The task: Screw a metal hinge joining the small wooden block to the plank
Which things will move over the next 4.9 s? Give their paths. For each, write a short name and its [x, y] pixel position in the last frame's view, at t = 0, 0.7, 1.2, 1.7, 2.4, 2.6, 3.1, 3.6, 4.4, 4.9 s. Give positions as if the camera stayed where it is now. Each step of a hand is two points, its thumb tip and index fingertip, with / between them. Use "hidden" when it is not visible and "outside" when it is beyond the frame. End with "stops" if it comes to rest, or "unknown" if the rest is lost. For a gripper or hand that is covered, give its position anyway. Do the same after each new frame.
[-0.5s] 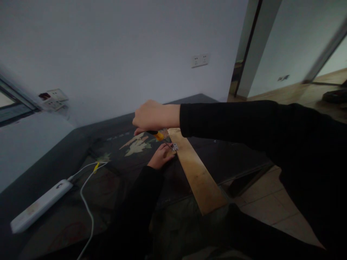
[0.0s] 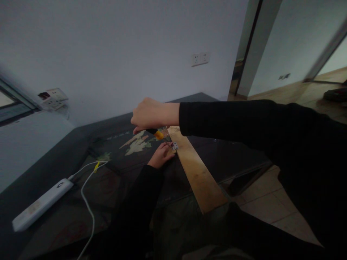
right hand: [137, 132]/[139, 126] [138, 132]/[140, 128] [143, 135]/[141, 133] [143, 135]/[141, 132] [143, 134]/[138, 136] [136, 132]/[140, 125] [142, 135]/[137, 136] [141, 135]/[136, 135] [139, 137]/[135, 134] [139, 138]/[133, 137]

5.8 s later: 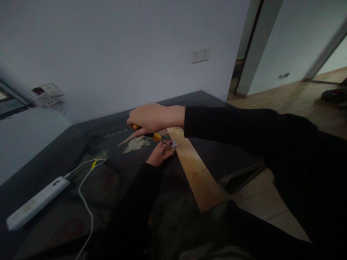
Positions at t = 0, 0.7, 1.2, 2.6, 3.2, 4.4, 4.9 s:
right hand: [136, 135]/[135, 130] [139, 136]/[133, 138] [139, 135]/[133, 134] [141, 133]/[137, 132] [137, 133]/[133, 132] [134, 137]/[132, 137] [135, 137]/[131, 136]

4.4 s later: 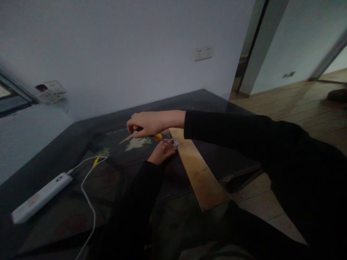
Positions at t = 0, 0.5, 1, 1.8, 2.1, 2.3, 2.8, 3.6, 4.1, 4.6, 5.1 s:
yellow and black screwdriver: [156, 136] [156, 136] [156, 137] [157, 135] [157, 136] [157, 136] [157, 136] [201, 111] [227, 133] [232, 134] [233, 133]
wooden plank with hinged block: [190, 155] [190, 155] [190, 155] [190, 155] [190, 155] [190, 155] [190, 155] [190, 155] [190, 155] [193, 148] [203, 136]
left hand: [174, 152]/[175, 141] [174, 152]/[174, 140] [172, 153]/[171, 144] [168, 154]/[173, 148] [168, 154]/[172, 147] [168, 154]/[172, 147] [168, 154]/[173, 147] [166, 148]/[169, 143] [207, 209]/[200, 178] [213, 199]/[206, 171] [228, 177]/[218, 154]
right hand: [136, 136]/[133, 135] [137, 136]/[133, 134] [137, 137]/[135, 131] [140, 135]/[136, 130] [140, 136]/[135, 131] [140, 135]/[136, 130] [139, 135]/[136, 130] [212, 99]/[218, 100] [230, 142]/[227, 133] [234, 141]/[230, 134] [235, 141]/[231, 134]

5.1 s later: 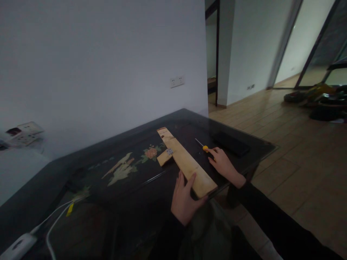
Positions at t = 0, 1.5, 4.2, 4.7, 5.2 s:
yellow and black screwdriver: [207, 149] [201, 151] [197, 155] stops
left hand: [205, 197]/[195, 174] [192, 182]/[185, 163] unknown

